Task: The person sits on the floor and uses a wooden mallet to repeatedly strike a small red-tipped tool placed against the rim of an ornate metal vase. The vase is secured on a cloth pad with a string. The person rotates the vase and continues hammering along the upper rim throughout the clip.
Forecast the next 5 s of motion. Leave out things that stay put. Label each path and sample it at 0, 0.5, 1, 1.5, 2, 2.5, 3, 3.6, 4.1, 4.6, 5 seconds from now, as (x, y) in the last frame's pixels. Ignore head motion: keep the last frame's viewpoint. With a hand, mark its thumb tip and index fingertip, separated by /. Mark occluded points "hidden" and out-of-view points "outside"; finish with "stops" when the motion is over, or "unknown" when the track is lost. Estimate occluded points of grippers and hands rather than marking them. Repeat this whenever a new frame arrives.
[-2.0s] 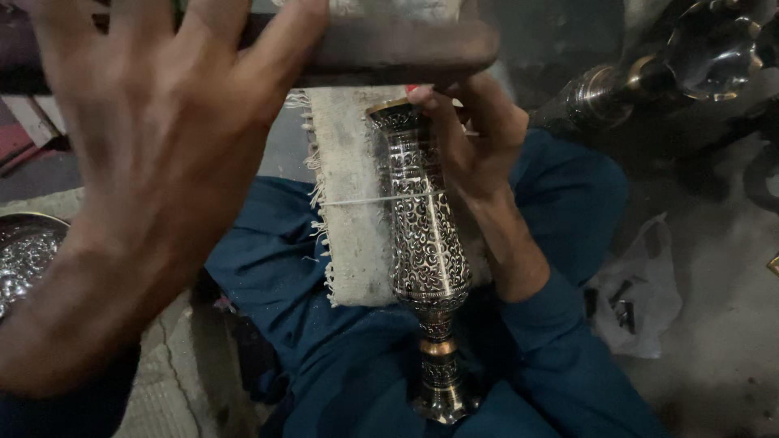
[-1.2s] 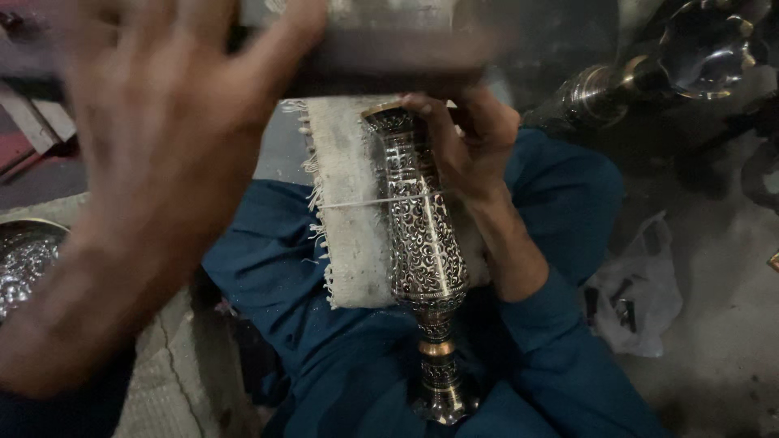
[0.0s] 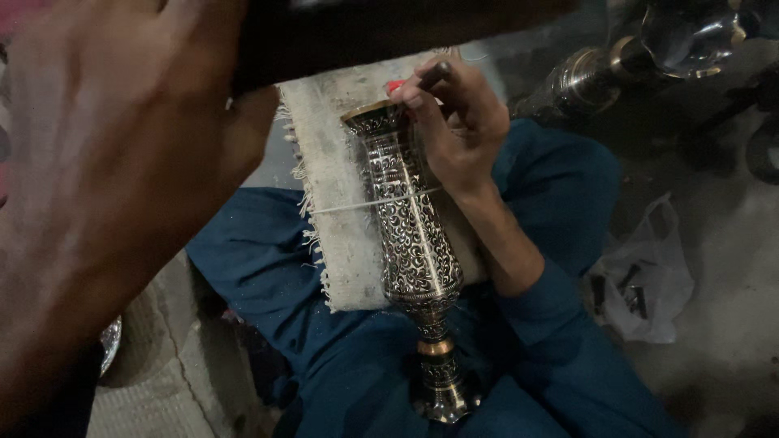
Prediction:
dark wooden mallet: (280, 43) (292, 34) (244, 30) (201, 65) (280, 194) (267, 208) (267, 208) (267, 214) (285, 216) (256, 208) (262, 209)
small red-tipped chisel: (416, 80) (417, 82) (411, 83) (425, 77) (512, 95) (535, 111) (506, 111) (490, 101) (340, 95) (337, 92) (384, 82)
ornate engraved metal vase: (417, 255) (417, 255) (417, 255) (417, 255) (417, 255) (417, 255) (413, 249) (396, 261) stops
left hand: (240, 68)/outside (229, 39)/outside (219, 43)/outside (169, 65)/(210, 3) (295, 184)/(276, 140) (286, 101)/(302, 81) (381, 90)/(384, 90) (251, 180)/(227, 148) (285, 242)/(258, 218) (262, 247)/(230, 214) (267, 248)/(231, 216)
right hand: (410, 94)/(420, 70) (414, 93)/(426, 66) (414, 88)/(417, 71) (431, 84)/(432, 64) (513, 89)/(514, 77) (540, 98)/(543, 86) (511, 97)/(516, 84) (486, 101)/(494, 83) (342, 107)/(330, 83) (340, 104)/(328, 75) (365, 89)/(371, 67)

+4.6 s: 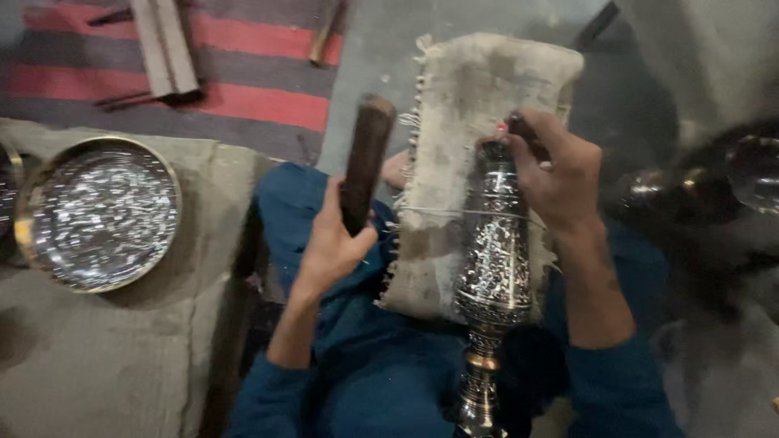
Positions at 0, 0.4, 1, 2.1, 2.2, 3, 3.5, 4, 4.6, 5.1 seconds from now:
dark wooden mallet: (358, 195) (358, 199) (336, 211) (364, 208) (376, 196) (422, 131) (434, 122) (405, 127) (399, 121) (413, 133)
small red-tipped chisel: (514, 125) (564, 130) hidden (518, 132) (519, 128) hidden hidden hidden hidden hidden
left hand: (370, 224)/(358, 186) (368, 228)/(352, 189) (349, 228)/(339, 193) (379, 219)/(365, 176) (381, 208)/(367, 159) (404, 119)/(424, 85) (400, 128)/(420, 80) (402, 114)/(429, 77) (398, 116)/(425, 75) (407, 146)/(413, 93)
right hand: (508, 135)/(516, 112) (546, 129)/(559, 117) (583, 120)/(574, 106) (512, 137)/(519, 123) (513, 132)/(522, 117) (516, 140)/(521, 132) (513, 132)/(528, 135) (515, 137)/(522, 118) (518, 134)/(524, 113) (530, 128)/(546, 110)

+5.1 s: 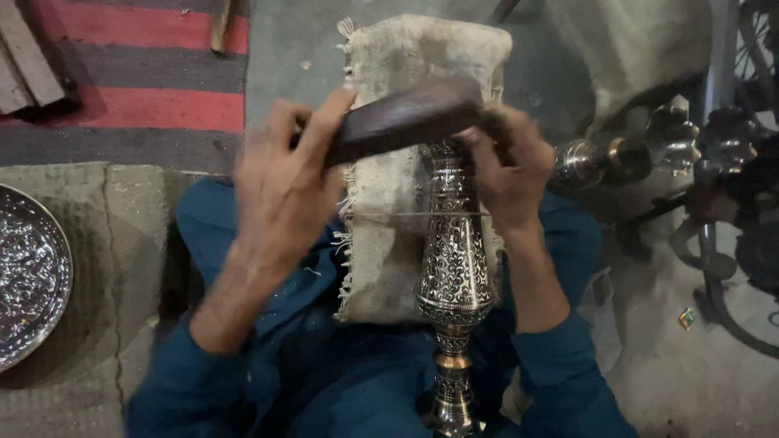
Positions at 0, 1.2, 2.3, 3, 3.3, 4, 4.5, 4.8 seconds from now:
dark wooden mallet: (347, 137) (386, 109) (396, 99) (385, 104) (412, 92) (432, 83) (382, 88) (409, 87)
small red-tipped chisel: hidden hidden (472, 131) (490, 130) (479, 137) (491, 130) hidden hidden
left hand: (344, 158)/(343, 103) (358, 134)/(391, 50) (353, 102)/(406, 63) (361, 125)/(397, 50) (373, 99)/(431, 44) (397, 90)/(453, 33) (383, 81)/(431, 46) (382, 96)/(426, 48)
right hand: (469, 125)/(484, 106) (469, 132)/(480, 129) (468, 132)/(476, 127) (486, 131)/(494, 123) (477, 138)/(485, 134) (482, 135)/(494, 124) (475, 135)/(488, 132) (470, 139)/(483, 145)

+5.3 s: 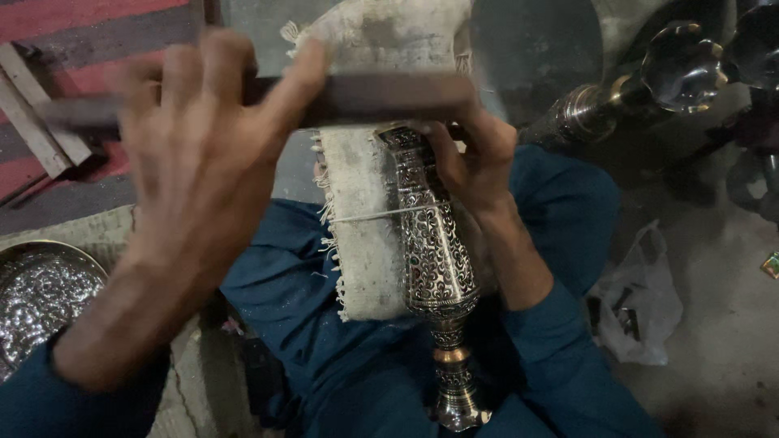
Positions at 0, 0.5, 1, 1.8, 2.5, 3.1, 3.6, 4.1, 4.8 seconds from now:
dark wooden mallet: (262, 103) (321, 85) (290, 57) (338, 58) (365, 51) (300, 213) (288, 226) (288, 226) (263, 180)
small red-tipped chisel: hidden (438, 114) (453, 100) (438, 114) (444, 109) (521, 98) (512, 114) (455, 107) (402, 116)
left hand: (280, 91)/(304, 45) (294, 102)/(317, 33) (260, 70)/(311, 12) (316, 67)/(352, 20) (296, 55)/(360, 18) (308, 227)/(305, 176) (439, 118)/(428, 122) (328, 133)/(327, 121) (285, 204)/(260, 146)
right hand: (423, 121)/(429, 97) (437, 116)/(445, 107) (446, 112)/(454, 94) (441, 116)/(445, 105) (439, 114)/(445, 100) (517, 97)/(527, 72) (505, 113)/(518, 92) (447, 113)/(452, 87) (400, 128)/(402, 104)

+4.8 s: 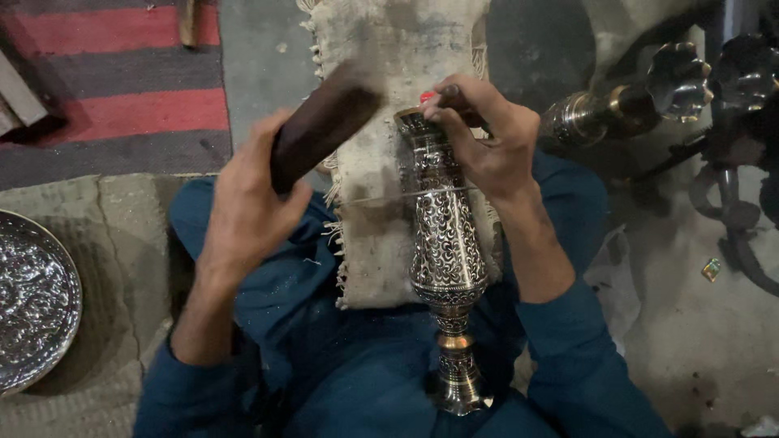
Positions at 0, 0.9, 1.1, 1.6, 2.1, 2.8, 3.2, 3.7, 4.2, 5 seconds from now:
dark wooden mallet: (298, 146) (323, 106) (318, 101) (289, 100) (321, 88) (335, 95) (361, 57) (319, 54) (384, 57) (318, 72)
small red-tipped chisel: (438, 96) hidden hidden hidden (434, 100) (458, 92) (456, 94) (453, 96) (451, 99) (475, 92)
left hand: (300, 178)/(287, 113) (301, 121)/(316, 54) (315, 118)/(324, 52) (309, 89)/(334, 41) (307, 91)/(322, 35) (334, 131)/(311, 72) (311, 66)/(350, 10) (303, 72)/(351, 21) (313, 77)/(353, 20) (288, 89)/(322, 43)
right hand: (433, 109)/(441, 84) (434, 103)/(452, 98) (441, 106)/(450, 89) (446, 103)/(449, 91) (438, 99)/(444, 92) (451, 105)/(463, 84) (449, 104)/(457, 91) (457, 101)/(467, 89) (451, 102)/(463, 98) (481, 94)/(490, 72)

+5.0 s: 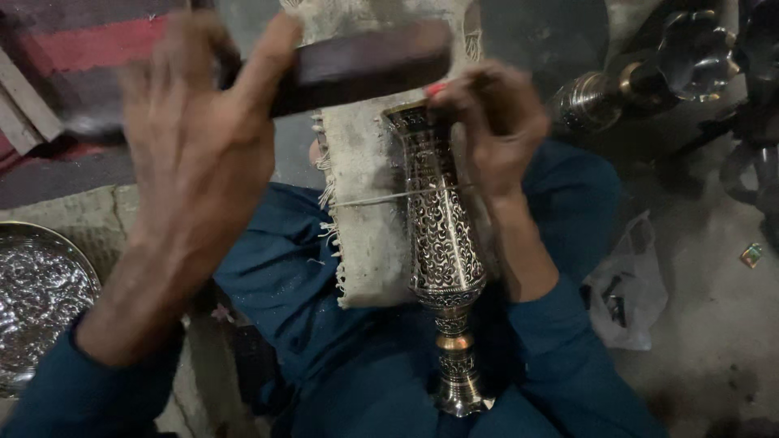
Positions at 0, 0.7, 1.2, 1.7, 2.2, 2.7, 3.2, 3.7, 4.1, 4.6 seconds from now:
dark wooden mallet: (262, 88) (286, 261) stops
ornate engraved metal vase: (446, 255) (440, 255) (511, 274) (587, 275) outside outside outside stops
ornate engraved metal vase: (609, 92) (609, 92) (609, 92) (609, 92) (609, 92) (609, 92) (609, 92) (617, 100) (598, 56) (554, 25)
left hand: (256, 100)/(282, 50) (378, 146)/(372, 96) (411, 121)/(402, 129) (410, 219)/(402, 210) (437, 231)/(455, 198) (552, 334)/(595, 304) (557, 247)/(599, 222) (652, 104)/(674, 73) outside unknown
right hand: (459, 89)/(467, 65) (483, 411)/(472, 377) (617, 417)/(643, 413) (723, 331)/(748, 334) (673, 296)/(698, 294) (694, 338)/(719, 333) (547, 235)/(566, 221) (532, 206)/(551, 186) (541, 200)/(557, 175) (543, 185)/(552, 143)

